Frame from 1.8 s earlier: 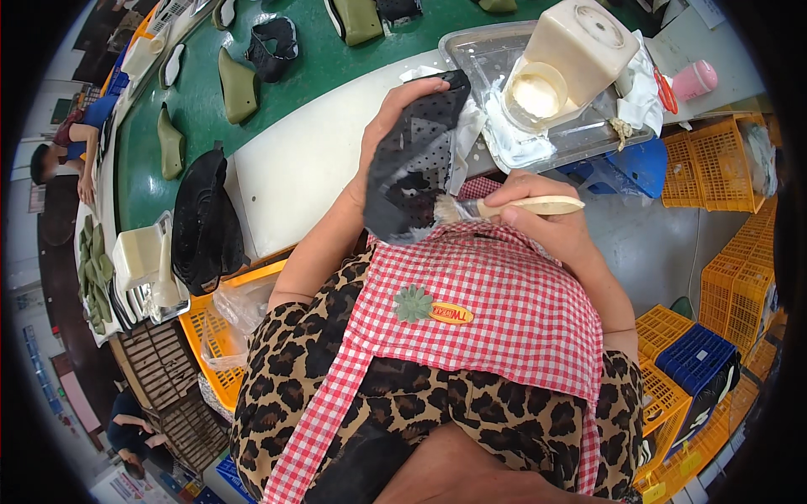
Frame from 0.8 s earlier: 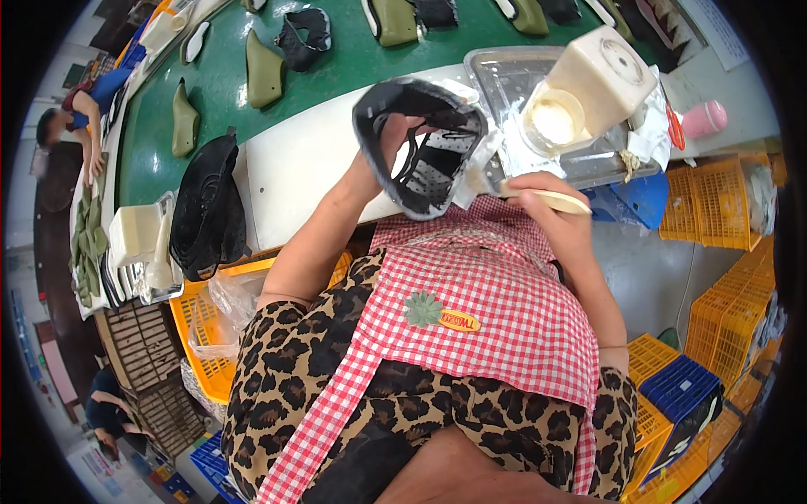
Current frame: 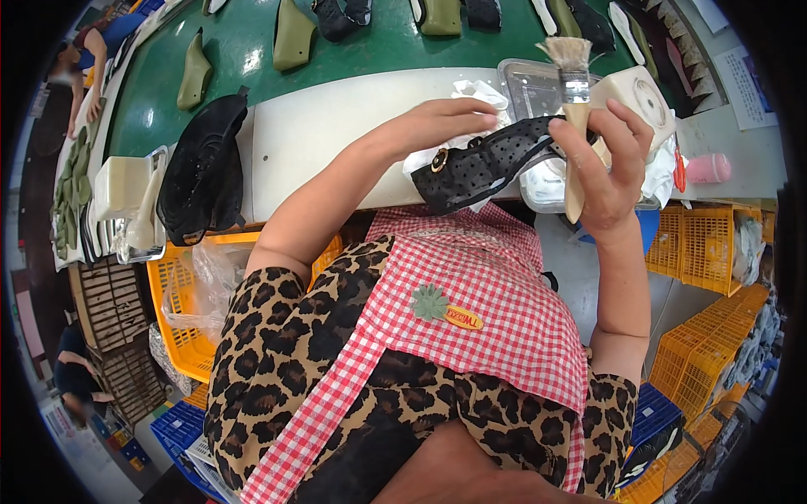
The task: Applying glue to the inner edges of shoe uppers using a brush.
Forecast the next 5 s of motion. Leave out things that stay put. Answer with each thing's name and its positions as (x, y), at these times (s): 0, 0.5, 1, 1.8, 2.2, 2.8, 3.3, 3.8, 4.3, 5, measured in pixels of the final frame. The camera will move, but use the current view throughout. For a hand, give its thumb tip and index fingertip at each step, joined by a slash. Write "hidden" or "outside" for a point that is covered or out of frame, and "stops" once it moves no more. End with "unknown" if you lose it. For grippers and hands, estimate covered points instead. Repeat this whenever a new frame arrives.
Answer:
wooden-handled glue brush: (575, 123) (610, 119) (590, 152) (569, 173) (557, 173) (585, 140) (569, 172) (558, 188) (540, 158) (562, 210)
black dotted mesh shoe upper: (489, 164) (506, 170) (324, 29) (244, 37) stops
black dotted mesh shoe upper: hidden hidden hidden hidden (204, 162) (337, 138) (432, 219) (427, 215) (412, 205) (421, 168)
left hand: (488, 121)/(493, 124) (430, 179)/(440, 176) (239, 56)/(247, 46) (184, 101)/(179, 104) (175, 157)/(172, 137) (289, 90)/(313, 73) (449, 176)/(475, 160) (499, 185)/(508, 175) (483, 192)/(492, 178) (489, 176)/(495, 172)
right hand: (565, 146)/(552, 126) (590, 130)/(591, 107) (580, 150)/(587, 132) (559, 174)/(556, 159) (546, 169)/(543, 155) (542, 158)/(564, 124) (538, 183)/(551, 162) (539, 192)/(547, 173) (535, 151)/(539, 148) (557, 206)/(558, 200)

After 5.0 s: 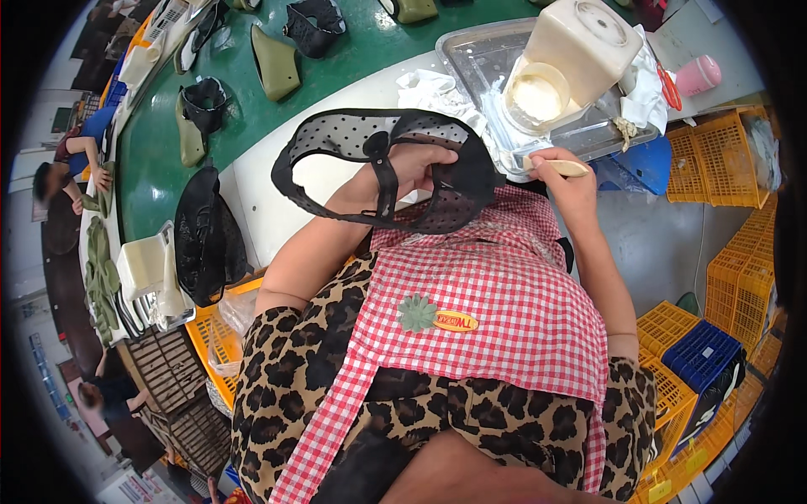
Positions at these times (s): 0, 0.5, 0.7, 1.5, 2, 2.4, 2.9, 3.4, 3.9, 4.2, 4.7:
wooden-handled glue brush: (542, 165) (525, 148) (522, 146) (535, 161) (564, 144) (572, 143) (558, 138) (545, 175) (494, 143) (524, 120) (514, 110)
black dotted mesh shoe upper: (385, 170) (399, 168) (396, 172) (386, 176) (408, 152) (410, 139) (413, 169) (420, 162) (412, 134) (404, 134) (403, 131)
left hand: (452, 156)/(460, 149) (462, 160)/(470, 154) (460, 158)/(466, 156) (437, 118)/(447, 109) (459, 105)/(470, 98) (463, 102)/(474, 97) (452, 103)/(458, 90) (447, 82)/(454, 62) (403, 56)/(425, 43) (414, 88)/(436, 85) (419, 88)/(435, 77)
right hand: (535, 162)/(536, 156) (508, 148)/(506, 129) (514, 151)/(513, 136) (526, 162)/(529, 148) (554, 145)/(554, 135) (564, 140)/(563, 129) (551, 138)/(550, 126) (529, 170)/(528, 157) (481, 139)/(484, 131) (506, 121)/(508, 106) (497, 113)/(497, 95)

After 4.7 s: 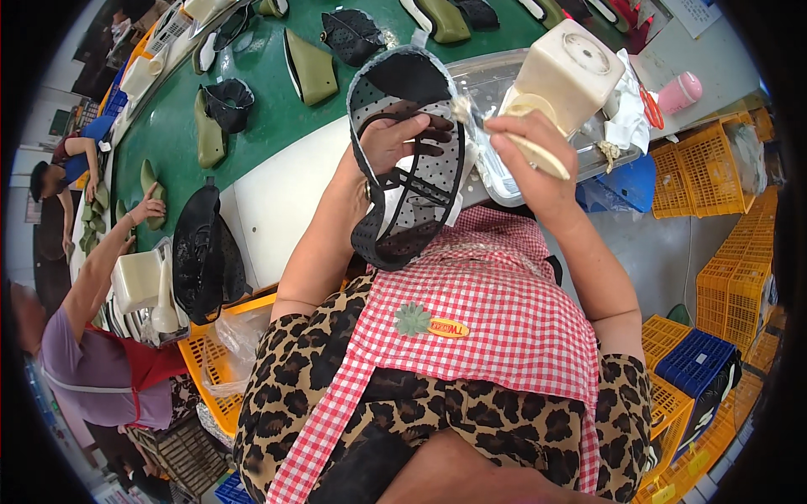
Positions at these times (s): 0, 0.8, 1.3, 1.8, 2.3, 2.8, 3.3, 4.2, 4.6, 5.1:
wooden-handled glue brush: (511, 139) (494, 186) (519, 176) (543, 188) (502, 170) (495, 199) (490, 208) (498, 203) (502, 214) (493, 236)
black dotted mesh shoe upper: (406, 157) (413, 145) (399, 146) (380, 142) (392, 133) (393, 134) (401, 163) (398, 194) (401, 183) (395, 176)
left hand: (422, 117)/(436, 107) (398, 101)/(408, 90) (376, 107)/(398, 122) (346, 98)/(398, 109) (360, 90)/(411, 103) (356, 101)/(415, 106) (370, 137)/(427, 113) (377, 171)/(438, 117) (369, 181)/(404, 103) (362, 180)/(395, 104)
right hand: (495, 141)/(496, 125) (486, 185)/(485, 173) (508, 177)/(509, 165) (529, 192)/(528, 182) (490, 168)/(492, 153) (485, 200)/(486, 188) (483, 211)/(483, 200) (486, 200)/(485, 190) (491, 214)/(485, 206) (482, 241)/(475, 229)

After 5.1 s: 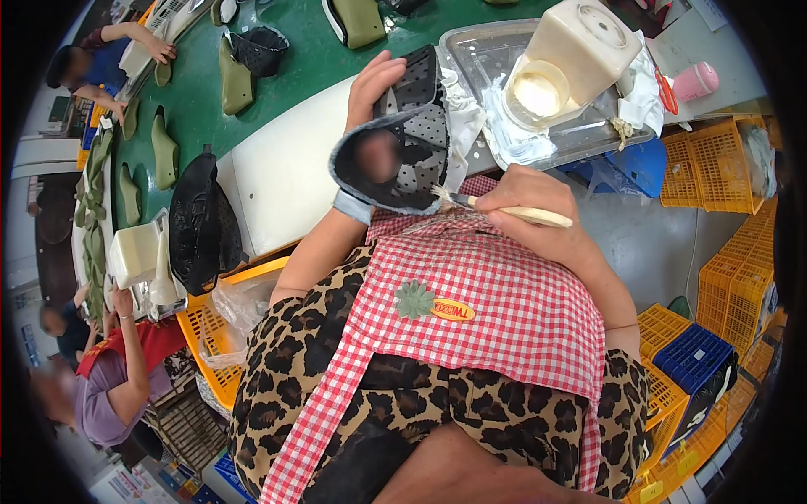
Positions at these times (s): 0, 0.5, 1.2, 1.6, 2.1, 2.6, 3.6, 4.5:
wooden-handled glue brush: (502, 209) (506, 152) (499, 203) (493, 149) (485, 180) (459, 105) (518, 70) (485, 119)
black dotted mesh shoe upper: (398, 141) (388, 166) (392, 148) (407, 155) (417, 157) (423, 137) (317, 66) (216, 80)
left hand: (361, 144)/(399, 66) (349, 164)/(401, 75) (351, 148)/(385, 70) (367, 134)/(426, 87) (370, 138)/(432, 99) (413, 108)/(434, 100) (245, 113)/(249, 100) (188, 222)/(182, 215)
right hand: (490, 213)/(484, 200) (496, 156)/(492, 144) (492, 209)/(481, 199) (481, 148)/(481, 135) (478, 181)/(474, 170) (476, 131)/(447, 121) (505, 90)/(495, 67) (474, 129)/(468, 118)

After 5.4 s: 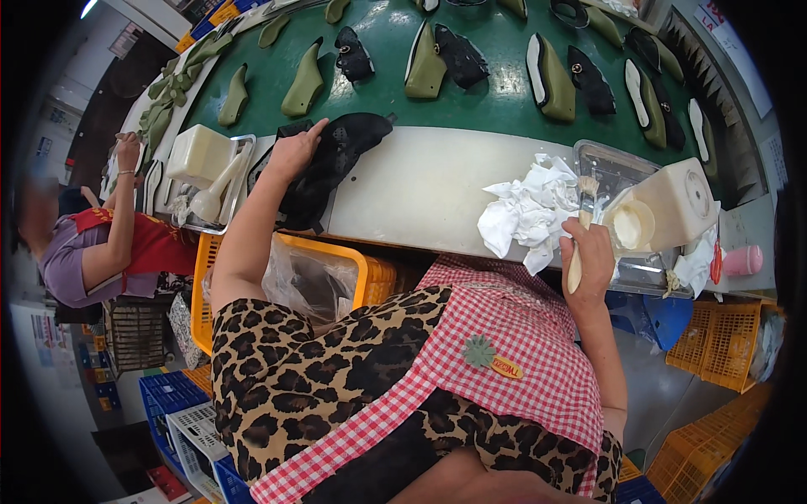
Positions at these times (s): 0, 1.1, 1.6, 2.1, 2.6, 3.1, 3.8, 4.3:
wooden-handled glue brush: (581, 231) (615, 232) (610, 234) (638, 254) (653, 267) (615, 277) (619, 282) (628, 271)
black dotted mesh shoe upper: (325, 157) (505, 265) (502, 218) (519, 217) (535, 208) (530, 192) (532, 199) (538, 195)
left hand: (316, 141)/(322, 119) (510, 210)/(530, 200) (553, 204)/(563, 212) (559, 241)/(561, 247) (566, 241)/(563, 246) (576, 220)/(580, 226) (585, 184)/(595, 191) (584, 177)/(596, 183)
right hand: (564, 238)/(570, 224) (589, 236)/(600, 223) (597, 234)/(604, 218) (631, 252)/(635, 246) (640, 256)/(646, 244) (605, 273)/(612, 263) (613, 275)/(619, 265) (620, 266)/(628, 257)

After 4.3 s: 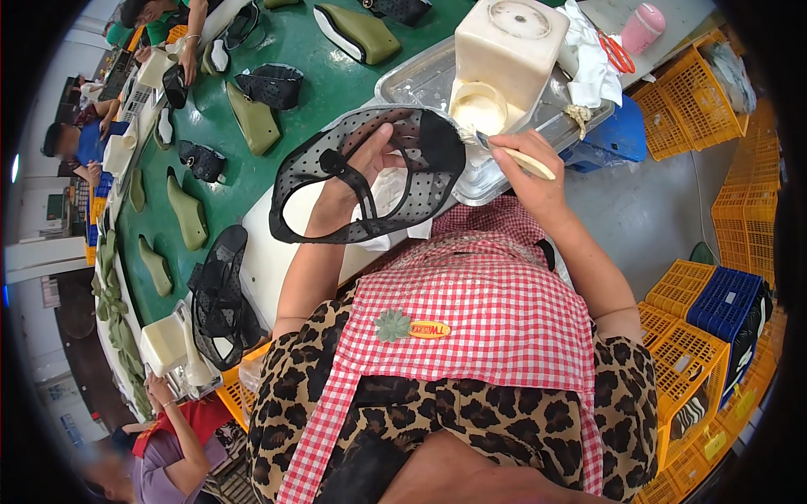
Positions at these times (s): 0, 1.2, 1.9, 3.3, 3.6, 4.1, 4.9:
wooden-handled glue brush: (508, 152) (475, 191) (500, 157) (465, 194) (472, 159) (474, 154) (477, 142)
black dotted mesh shoe upper: (369, 174) (387, 190) (405, 185) (388, 186) (398, 181) (369, 178) (385, 172)
left hand: (389, 124)/(413, 112) (345, 126)/(374, 97) (405, 153)/(398, 133) (377, 137)/(366, 121) (388, 137)/(383, 118) (346, 129)/(333, 110) (385, 126)/(402, 111)
right hand: (497, 155)/(497, 142) (450, 182)/(458, 169) (479, 151)/(475, 135) (452, 189)/(446, 180) (453, 160)/(446, 148) (459, 172)/(454, 147) (465, 142)/(458, 125)

